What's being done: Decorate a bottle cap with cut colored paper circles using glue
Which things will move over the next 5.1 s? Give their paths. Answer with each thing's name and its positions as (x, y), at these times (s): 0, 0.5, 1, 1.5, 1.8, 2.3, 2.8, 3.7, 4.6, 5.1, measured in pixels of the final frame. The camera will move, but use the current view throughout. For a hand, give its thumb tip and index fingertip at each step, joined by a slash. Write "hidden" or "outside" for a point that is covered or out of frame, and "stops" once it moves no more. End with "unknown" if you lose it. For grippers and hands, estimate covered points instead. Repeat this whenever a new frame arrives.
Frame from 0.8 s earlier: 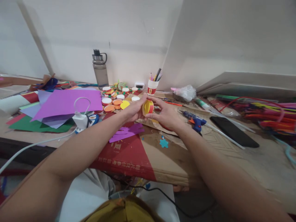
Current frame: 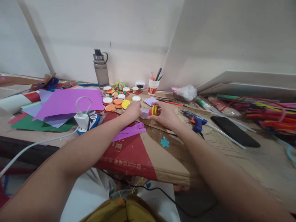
red bottle cap with yellow paper circle: (154, 110) (155, 107) (156, 103) (156, 103) (156, 103) (156, 103) (150, 98) (158, 99) (160, 99) (153, 106)
white bottle cap with yellow paper circle: (145, 113) (148, 107) (149, 106) (151, 102) (151, 103) (151, 101) (156, 96) (154, 102) (156, 102) (155, 98)
left hand: (139, 112)/(142, 109) (147, 107)/(143, 107) (149, 105)/(146, 106) (153, 102)/(149, 101) (153, 103)/(156, 100) (158, 107)/(158, 100) (149, 103)/(152, 93) (158, 112)/(158, 102) (154, 103)/(159, 104) (154, 104)/(154, 105)
right hand: (147, 117)/(151, 104) (149, 114)/(153, 99) (149, 110)/(153, 93) (151, 109)/(154, 92) (153, 109)/(154, 94) (154, 108)/(153, 92) (151, 104)/(157, 94) (159, 99)/(157, 99) (161, 98)/(157, 100) (154, 105)/(154, 104)

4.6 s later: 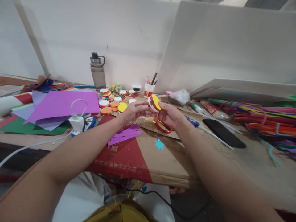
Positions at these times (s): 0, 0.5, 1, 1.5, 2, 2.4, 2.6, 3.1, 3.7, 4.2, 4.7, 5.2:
red bottle cap with yellow paper circle: (155, 102) (149, 109) (150, 105) (151, 105) (150, 107) (152, 108) (152, 107) (152, 106) (150, 107) (149, 107) (144, 100) (143, 100)
white bottle cap with yellow paper circle: (152, 105) (151, 102) (150, 99) (150, 99) (149, 100) (149, 101) (149, 101) (148, 101) (147, 100) (153, 101) (152, 109) (145, 117)
left hand: (150, 106)/(155, 107) (150, 107)/(150, 108) (149, 105)/(151, 102) (149, 106)/(150, 104) (150, 106)/(152, 104) (150, 103)/(151, 104) (150, 103)/(152, 104) (151, 103)/(151, 104) (149, 102)/(149, 103) (150, 103)/(150, 102) (143, 96)/(143, 97) (142, 95)/(140, 97)
right hand: (157, 102)/(153, 103) (150, 108)/(150, 107) (151, 106)/(155, 99) (151, 106)/(153, 101) (151, 107)/(153, 103) (152, 108)/(153, 104) (152, 109)/(153, 104) (151, 108)/(151, 104) (154, 105)/(150, 104) (159, 101)/(155, 99) (156, 106)/(151, 104) (157, 116)/(160, 117)

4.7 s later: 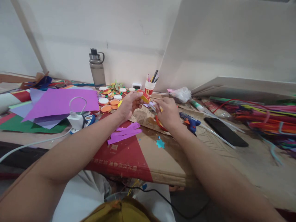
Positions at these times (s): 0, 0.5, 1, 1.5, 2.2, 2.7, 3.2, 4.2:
red and yellow handled scissors: (160, 120) (161, 119) (165, 112) (169, 104) (169, 117) (167, 118) stops
red bottle cap with yellow paper circle: (144, 97) (143, 98) (142, 99) (138, 99) (140, 102) stops
white bottle cap with yellow paper circle: (153, 107) (145, 115) stops
left hand: (144, 93)/(144, 95) (143, 93)/(140, 95) (142, 94)/(139, 95) (138, 96)/(137, 97) (141, 100)/(143, 99) (142, 101)/(144, 99) stops
right hand: (157, 104)/(151, 103) (157, 115)/(160, 115) (161, 112)/(161, 108) (162, 107)/(158, 98) (168, 117)/(161, 111) (168, 119)/(159, 113) stops

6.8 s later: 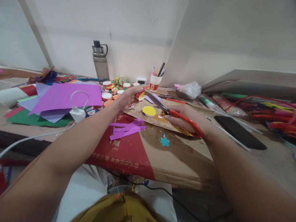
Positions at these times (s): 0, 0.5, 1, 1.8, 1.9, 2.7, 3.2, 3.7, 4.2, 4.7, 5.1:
red and yellow handled scissors: (173, 113) (173, 114) (171, 114) (166, 114) (166, 114) (172, 110) (170, 110) stops
red bottle cap with yellow paper circle: (141, 95) (141, 95) (140, 96) (140, 88) (139, 88) (140, 93) (139, 92) (139, 92) (139, 93) (142, 95) (143, 95)
left hand: (144, 88)/(149, 88) (144, 89)/(149, 90) (144, 89)/(149, 88) (138, 88)/(136, 91) (137, 87)/(136, 89) (142, 92)/(140, 90) (141, 90)/(140, 89) (142, 91)/(142, 88) (142, 91)/(142, 90) (145, 94)/(146, 91) (145, 94)/(147, 91)
right hand: (164, 118)/(169, 121) (164, 117)/(170, 122) (163, 117)/(170, 121) (157, 118)/(160, 123) (159, 117)/(161, 121) (173, 108)/(168, 101) (171, 110)/(167, 101) (171, 110)/(166, 102) (168, 111)/(165, 102) stops

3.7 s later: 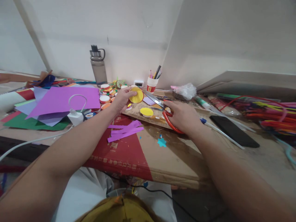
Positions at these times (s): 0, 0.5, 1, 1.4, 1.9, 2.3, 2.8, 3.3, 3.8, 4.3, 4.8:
red bottle cap with yellow paper circle: (136, 95) (136, 96) (139, 98) (140, 98) (140, 98) (140, 100) (139, 99) (139, 99) (139, 99) (138, 99) (144, 99)
left hand: (138, 93)/(139, 91) (139, 94)/(139, 93) (142, 96)/(143, 94) (142, 96)/(143, 94) (142, 97)/(143, 94) (142, 95)/(143, 96) (142, 95)/(143, 95) (141, 95)/(143, 95) (142, 95)/(143, 95) (141, 95)/(141, 95) (145, 100)/(144, 98)
right hand: (167, 111)/(163, 103) (165, 112)/(161, 104) (165, 112)/(160, 104) (165, 112)/(160, 104) (165, 112)/(160, 104) (165, 112)/(161, 104) (165, 111)/(162, 103) (166, 112)/(162, 103) (167, 112)/(162, 104) (166, 111)/(161, 107) (165, 117)/(168, 116)

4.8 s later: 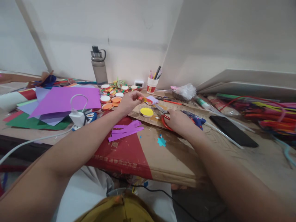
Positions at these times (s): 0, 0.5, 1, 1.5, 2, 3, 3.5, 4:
red bottle cap with yellow paper circle: (144, 99) (150, 106) (149, 104) (157, 94) (155, 98) (156, 101) stops
white bottle cap with yellow paper circle: (147, 112) (147, 112) (147, 112) (147, 112) (147, 112) (146, 100) (149, 101) (150, 102)
left hand: (146, 100)/(144, 98) (147, 107)/(150, 107) (150, 104)/(151, 105) (150, 113)/(150, 97) (150, 117)/(151, 107) (144, 98)/(151, 94) (152, 110)/(153, 93) (155, 112)/(155, 94)
right hand: (165, 117)/(168, 116) (155, 108)/(154, 108) (151, 107)/(148, 99) (153, 100)/(157, 95) (152, 104)/(156, 94) (155, 98)/(156, 93) (152, 100)/(154, 94) (151, 101)/(154, 95)

